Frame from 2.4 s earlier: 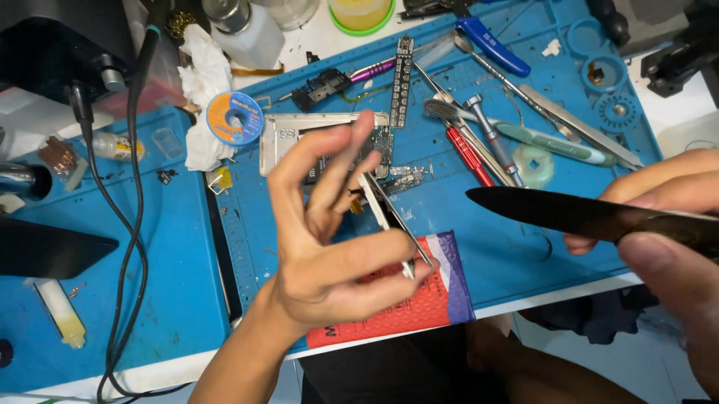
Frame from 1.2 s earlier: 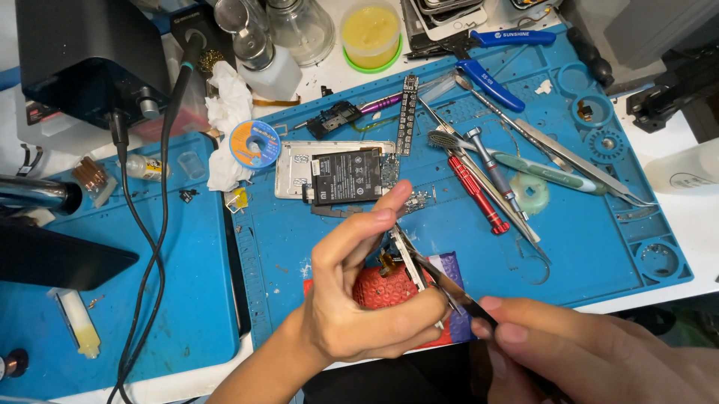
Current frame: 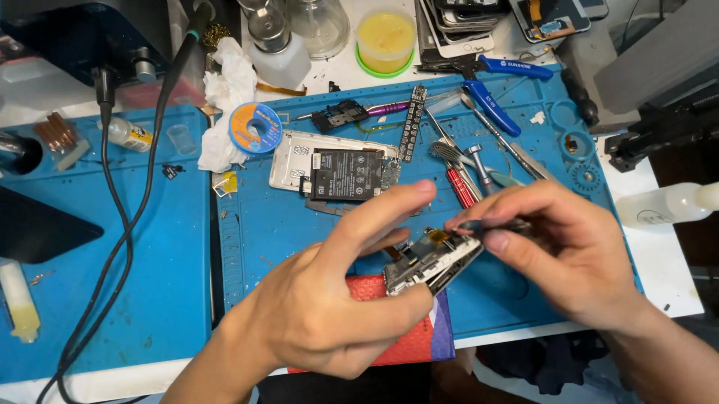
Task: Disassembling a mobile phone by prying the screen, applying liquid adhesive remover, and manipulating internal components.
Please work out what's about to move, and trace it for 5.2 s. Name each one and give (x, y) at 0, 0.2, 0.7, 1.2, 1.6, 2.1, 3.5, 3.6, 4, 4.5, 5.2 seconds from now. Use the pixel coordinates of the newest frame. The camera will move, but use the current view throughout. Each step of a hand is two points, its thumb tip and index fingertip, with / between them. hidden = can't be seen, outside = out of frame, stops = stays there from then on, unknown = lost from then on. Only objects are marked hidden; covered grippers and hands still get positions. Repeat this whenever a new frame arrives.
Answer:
phone frame and screen assembly: (433, 264) (435, 267) (452, 281) (451, 286) (456, 286) (457, 294) (451, 282) (453, 284) (460, 286) (467, 289) (443, 276)
thin metal pry blade: (485, 227) (507, 252) (577, 357) (543, 344) (522, 354) (575, 376) (631, 334) (658, 313) (585, 253) (570, 256) (607, 284)
left hand: (394, 301)/(418, 306) (403, 304)/(421, 293) (445, 348)/(460, 334) (449, 348)/(468, 333) (448, 343)/(455, 344) (455, 354)/(446, 357) (444, 326)/(443, 321) (441, 330)/(433, 337) (452, 312)/(432, 305) (466, 319)/(455, 320) (460, 332)/(445, 335)
right hand: (493, 242)/(489, 220) (499, 263)/(500, 246) (618, 357)/(585, 319) (595, 355)/(556, 317) (566, 392)/(546, 340) outside/(615, 354) (677, 328)/(663, 315) (679, 319)/(650, 297) (528, 286)/(524, 266) (516, 311)/(493, 278) (544, 334)/(528, 284)

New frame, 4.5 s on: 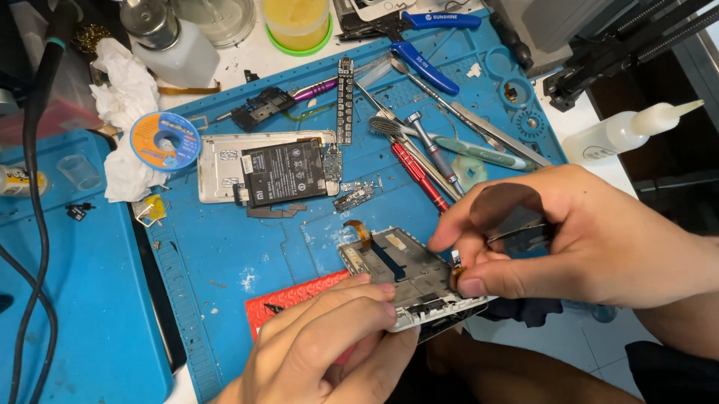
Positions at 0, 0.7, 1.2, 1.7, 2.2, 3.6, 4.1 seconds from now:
phone frame and screen assembly: (413, 276) (388, 267) (370, 264) (366, 268) (369, 268) (386, 249) (358, 262)
thin metal pry blade: (511, 219) (551, 239) (532, 268) (542, 295) (527, 338) (560, 286) (449, 279)
left hand: (418, 309)/(401, 318) (416, 322)/(398, 331) (382, 321)/(413, 321) (379, 323)/(416, 319) (392, 301)/(404, 320) (338, 288)/(367, 259) (356, 281)/(328, 284)
right hand: (467, 287)/(440, 257) (500, 303)/(476, 255) (471, 277)/(464, 266) (474, 273)/(466, 268) (467, 278)/(460, 275) (440, 251)/(455, 233) (478, 281)/(456, 268)

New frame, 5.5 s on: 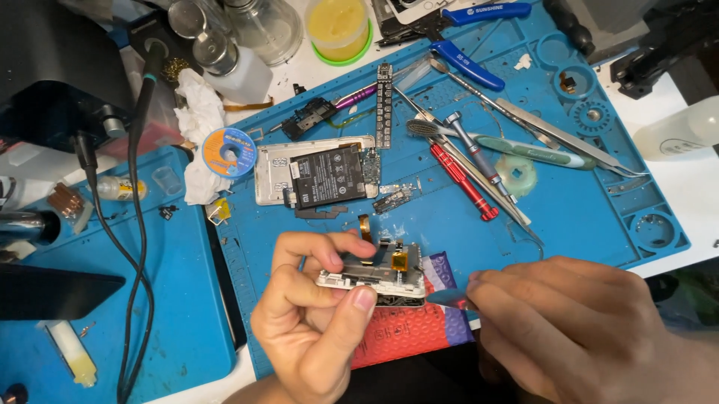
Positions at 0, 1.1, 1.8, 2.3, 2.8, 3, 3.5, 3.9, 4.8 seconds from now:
phone frame and screen assembly: (376, 275) (384, 284) (388, 291) (387, 291) (389, 291) (389, 291) (389, 295) (386, 297) (385, 302)
thin metal pry blade: (452, 299) (433, 283) (437, 287) (453, 295) (444, 288) (448, 288) (437, 293) (433, 292) (446, 297)
left hand: (363, 292)/(339, 311) (382, 307)/(346, 329) (388, 314)/(350, 341) (390, 315)/(353, 345) (391, 318)/(355, 350) (392, 319)/(356, 351) (395, 322)/(355, 352) stops
right hand: (474, 326)/(481, 300) (465, 318)/(436, 290) (457, 348)/(447, 301) (468, 382)/(456, 303) (453, 362)/(451, 300) (468, 377)/(458, 303) (433, 364)/(447, 308) (453, 328)/(443, 306) (441, 371)/(458, 310)

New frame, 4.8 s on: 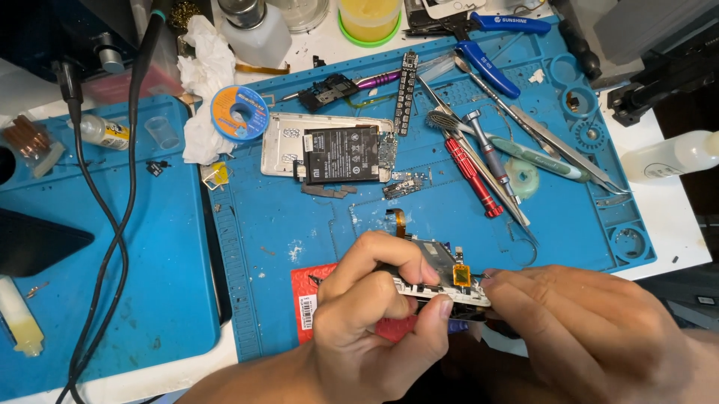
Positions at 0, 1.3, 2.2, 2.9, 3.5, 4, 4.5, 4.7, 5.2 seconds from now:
phone frame and screen assembly: (436, 275) (439, 259) (401, 246) (394, 245) (392, 252) (396, 251) (429, 255) (434, 257) (442, 263)
thin metal pry blade: (481, 278) (489, 282) (561, 299) (565, 275) (569, 255) (568, 250) (562, 306) (560, 291) (557, 254)
left hand: (443, 299)/(401, 325) (450, 307)/(408, 331) (459, 345)/(422, 355) (461, 346)/(433, 365) (468, 358)/(446, 387) (464, 347)/(441, 373) (469, 310)/(410, 349) (466, 311)/(415, 338) (455, 294)/(412, 318)
right hand: (467, 351)/(497, 290) (500, 334)/(492, 289) (557, 288)/(506, 267) (508, 337)/(494, 318) (512, 348)/(499, 335) (519, 332)/(504, 314) (498, 330)/(502, 308) (501, 328)/(498, 308) (488, 274)/(465, 254)

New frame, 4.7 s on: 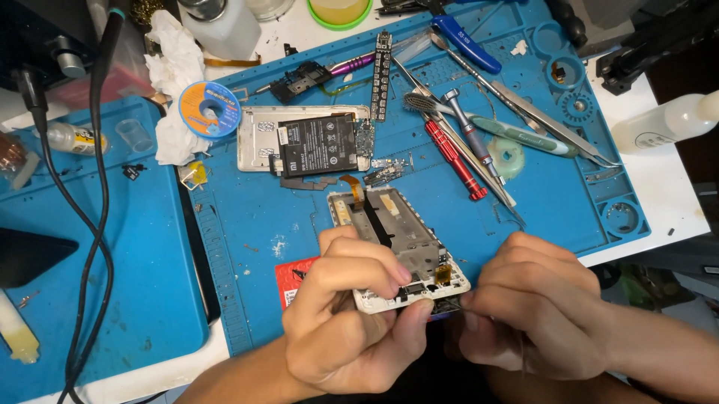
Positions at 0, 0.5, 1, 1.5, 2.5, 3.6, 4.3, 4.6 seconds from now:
phone frame and screen assembly: (399, 247) (405, 253) (386, 241) (383, 244) (385, 230) (370, 163) (358, 168) (365, 163)
thin metal pry blade: (527, 275) (522, 237) (477, 158) (483, 157) (492, 230) (429, 155) (421, 163) (435, 158)
left hand: (429, 301)/(378, 331) (416, 285)/(373, 310) (381, 250)/(341, 285) (378, 252)/(335, 288) (397, 263)/(384, 247) (377, 193)/(368, 201) (378, 224)/(352, 208) (375, 210)/(351, 196)
right hand: (469, 316)/(468, 295) (455, 261)/(431, 241) (412, 214)/(409, 215) (420, 232)/(410, 219) (426, 275)/(406, 236) (401, 201)/(346, 123) (385, 214)/(357, 140) (388, 205)/(360, 130)

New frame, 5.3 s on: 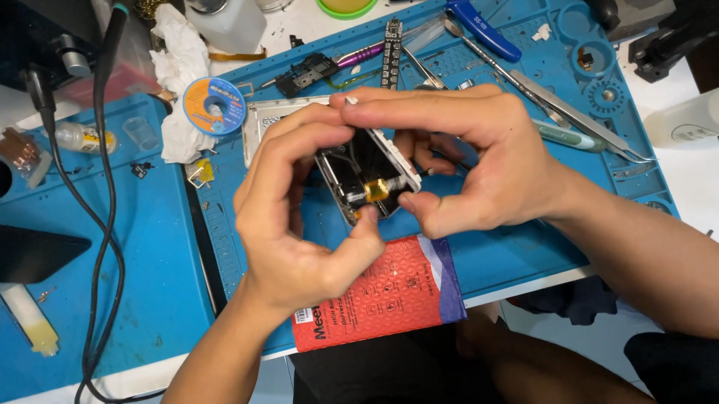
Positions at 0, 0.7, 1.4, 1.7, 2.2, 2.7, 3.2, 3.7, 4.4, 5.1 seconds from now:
phone frame and screen assembly: (365, 168) (364, 167) (345, 154) (340, 164) (345, 178) (354, 183) (345, 180) (328, 177) (303, 176) (305, 173)
thin metal pry blade: (452, 157) (454, 148) (456, 149) (447, 200) (419, 206) (406, 215) (421, 224) (421, 221) (419, 217) (416, 214)
left hand: (367, 210)/(345, 136) (365, 201)/(339, 121) (374, 178)/(315, 156) (377, 171)/(304, 173) (391, 185)/(314, 195) (402, 188)/(329, 200) (372, 170)/(320, 123) (368, 160)/(324, 130) (339, 163)/(298, 133) (339, 154)/(291, 120)
right hand: (408, 191)/(356, 115) (413, 189)/(354, 106) (409, 202)/(391, 73) (464, 213)/(448, 192) (432, 226)/(433, 214) (425, 216)/(448, 238) (473, 258)/(469, 254) (478, 243)/(481, 246) (457, 245)/(457, 252) (435, 232)/(460, 243)

